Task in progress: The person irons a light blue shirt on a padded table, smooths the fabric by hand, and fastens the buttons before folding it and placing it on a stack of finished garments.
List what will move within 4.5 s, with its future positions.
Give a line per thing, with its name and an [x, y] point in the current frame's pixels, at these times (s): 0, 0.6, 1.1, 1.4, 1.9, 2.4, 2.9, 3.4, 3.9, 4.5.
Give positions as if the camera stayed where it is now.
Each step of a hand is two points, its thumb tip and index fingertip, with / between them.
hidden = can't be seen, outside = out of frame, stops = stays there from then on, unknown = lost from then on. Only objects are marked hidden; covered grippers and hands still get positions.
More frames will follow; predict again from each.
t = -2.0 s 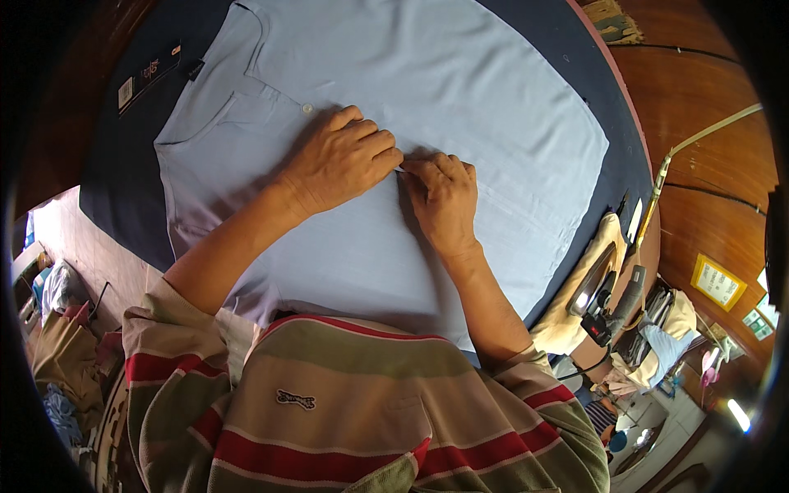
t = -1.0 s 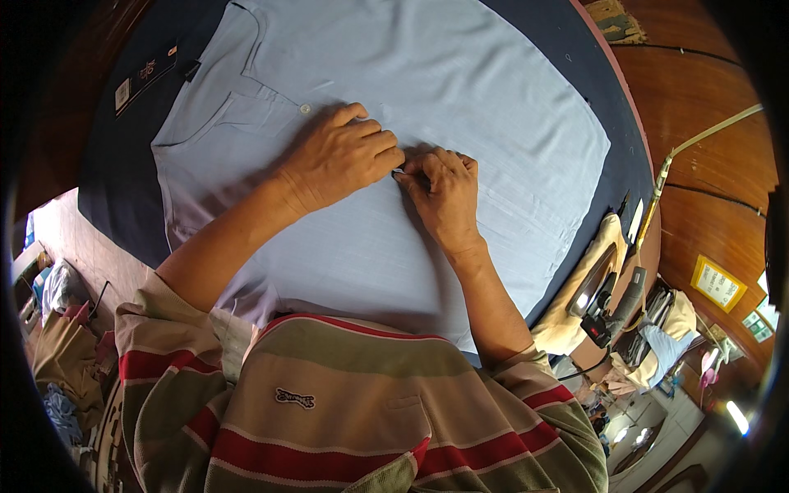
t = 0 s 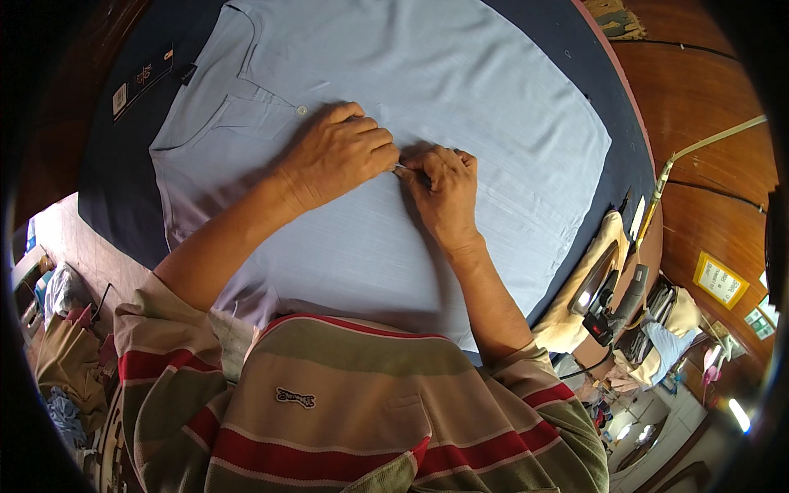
light blue buttoned shirt: [393, 160] [401, 165] [421, 173] [419, 168] [418, 165] [410, 169] [410, 167] [409, 167] [406, 160] [400, 160]
left hand: [384, 162]/[378, 159] [383, 159]/[381, 161] [364, 158]/[366, 153] [367, 157]/[369, 154] [378, 155]/[378, 145] [387, 176]/[384, 162] [386, 176]/[371, 152] [381, 179]/[370, 153] [245, 105]/[224, 99] [240, 98]/[227, 90]
right hand: [399, 171]/[408, 169] [396, 179]/[414, 175] [555, 224]/[570, 209] [540, 207]/[563, 191] [401, 170]/[405, 164] [403, 177]/[402, 173] [406, 171]/[402, 171] [399, 174]/[403, 174] stops

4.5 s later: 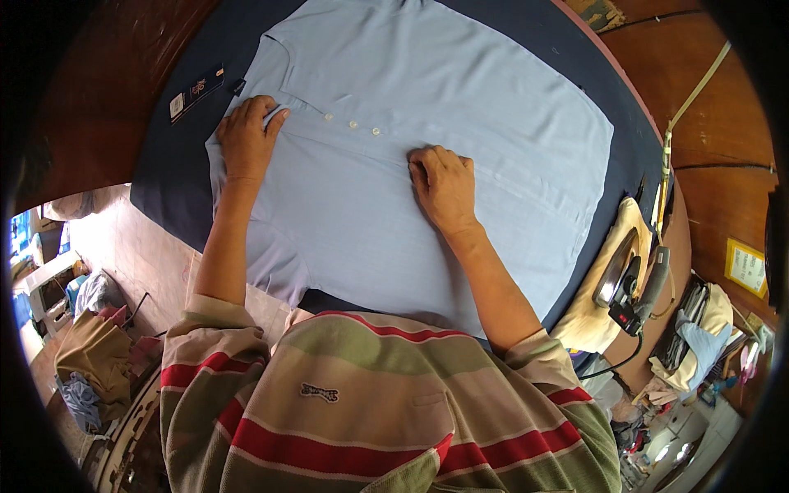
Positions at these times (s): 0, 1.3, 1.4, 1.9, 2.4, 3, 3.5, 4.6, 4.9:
left hand: [281, 108]/[270, 101] [362, 152]/[365, 150] [362, 151]/[368, 150] [363, 153]/[381, 158] [363, 154]/[377, 158] [364, 155]/[379, 156] [364, 153]/[380, 156] [362, 156]/[366, 151] [361, 168]/[360, 162]

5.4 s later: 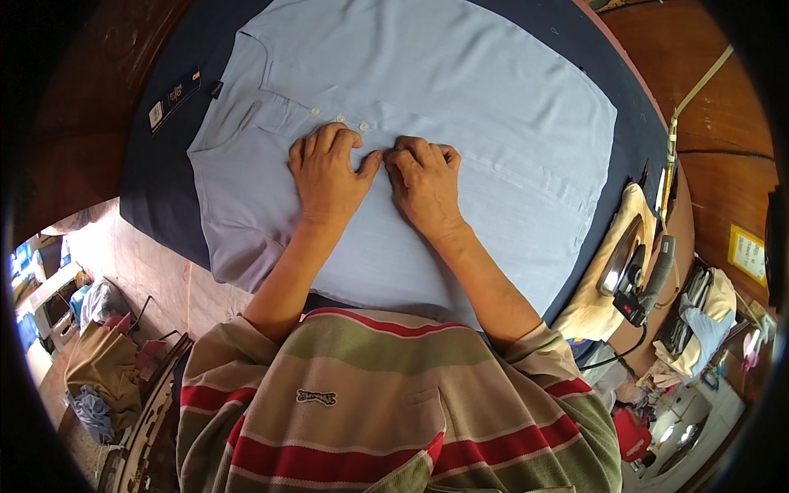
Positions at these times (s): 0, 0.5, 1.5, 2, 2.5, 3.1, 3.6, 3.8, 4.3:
left hand: [372, 155]/[355, 145] [366, 160]/[352, 148] [370, 157]/[355, 145] [370, 157]/[356, 144] [370, 157]/[355, 144] [382, 164]/[357, 140] [382, 168]/[355, 134] [383, 166]/[357, 129] [384, 164]/[357, 124]
right hand: [395, 163]/[393, 159] [570, 184]/[588, 170] [411, 176]/[406, 168] [407, 165]/[409, 162] [408, 168]/[406, 165] [407, 177]/[406, 173] [564, 186]/[581, 171] [564, 188]/[584, 171] [653, 256]/[666, 252]

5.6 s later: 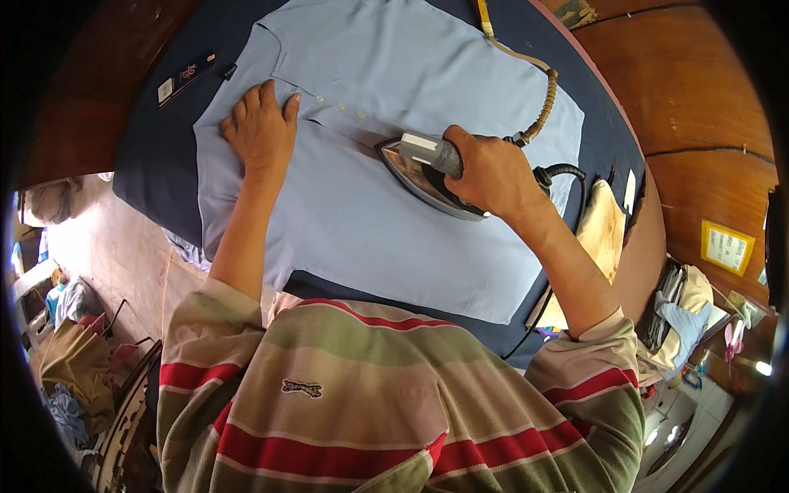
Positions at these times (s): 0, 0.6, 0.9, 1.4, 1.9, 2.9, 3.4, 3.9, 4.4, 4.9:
steam iron with grey handle: [444, 175] [423, 167] [413, 160] [438, 143] [423, 173] [429, 179] [418, 117] [390, 91] [375, 86] [404, 76]
left hand: [294, 99]/[270, 85] [292, 93]/[278, 93] [321, 84]/[324, 62] [325, 93]/[322, 60] [324, 93]/[322, 59] [330, 140]/[340, 137] [300, 81]/[307, 54] [299, 80]/[305, 52] [294, 79]/[296, 50] [322, 107]/[324, 70]
right hand: [454, 171]/[452, 142] [413, 160]/[450, 147] [399, 154]/[439, 140] [449, 121]/[484, 126] [417, 180]/[442, 157] [413, 179]/[444, 165] [411, 91]/[449, 94] [399, 61]/[432, 50] [379, 69]/[411, 55] [425, 69]/[454, 56]

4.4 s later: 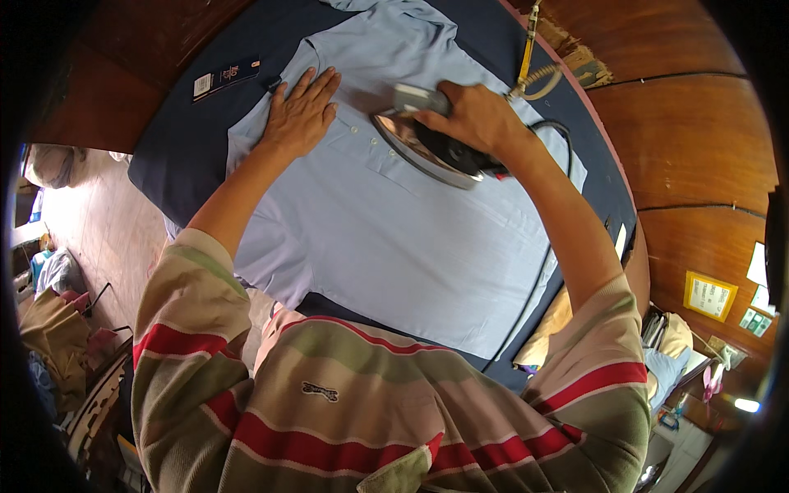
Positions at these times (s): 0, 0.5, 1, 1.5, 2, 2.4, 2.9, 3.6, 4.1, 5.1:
steam iron with grey handle: [434, 143] [470, 147] [363, 85] [374, 88] [370, 88] [392, 88] [338, 100] [300, 125] [290, 122] [297, 221]
left hand: [329, 105]/[334, 75] [353, 139]/[362, 103] [440, 198]/[445, 190] [447, 207]/[450, 202] [448, 208]/[450, 201] [447, 208]/[449, 203] [454, 203]/[452, 201] [452, 205]/[453, 201] [318, 249]/[326, 231] [241, 175]/[232, 163]
right hand: [419, 115]/[446, 105] [460, 122]/[483, 111] [332, 56]/[359, 33] [361, 84]/[371, 57] [356, 73]/[370, 50] [378, 78]/[392, 56] [322, 96]/[330, 68] [288, 138]/[277, 112] [288, 129]/[301, 84] [285, 208]/[315, 191]

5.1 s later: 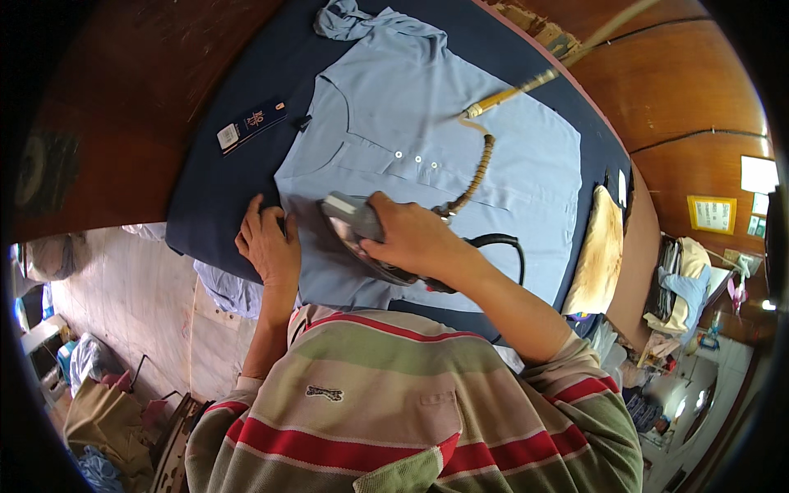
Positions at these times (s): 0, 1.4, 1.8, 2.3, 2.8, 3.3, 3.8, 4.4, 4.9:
steam iron with grey handle: [376, 243] [439, 222] [422, 215] [418, 209] [485, 241] [465, 243] [505, 194] [483, 170] [492, 172]
right hand: [364, 235]/[383, 213] [439, 205]/[461, 200] [419, 191]/[444, 189] [419, 189]/[442, 186] [489, 221]/[509, 230] [460, 233]/[479, 221] [502, 167]/[515, 169] [473, 144]/[486, 137] [483, 145]/[495, 142]

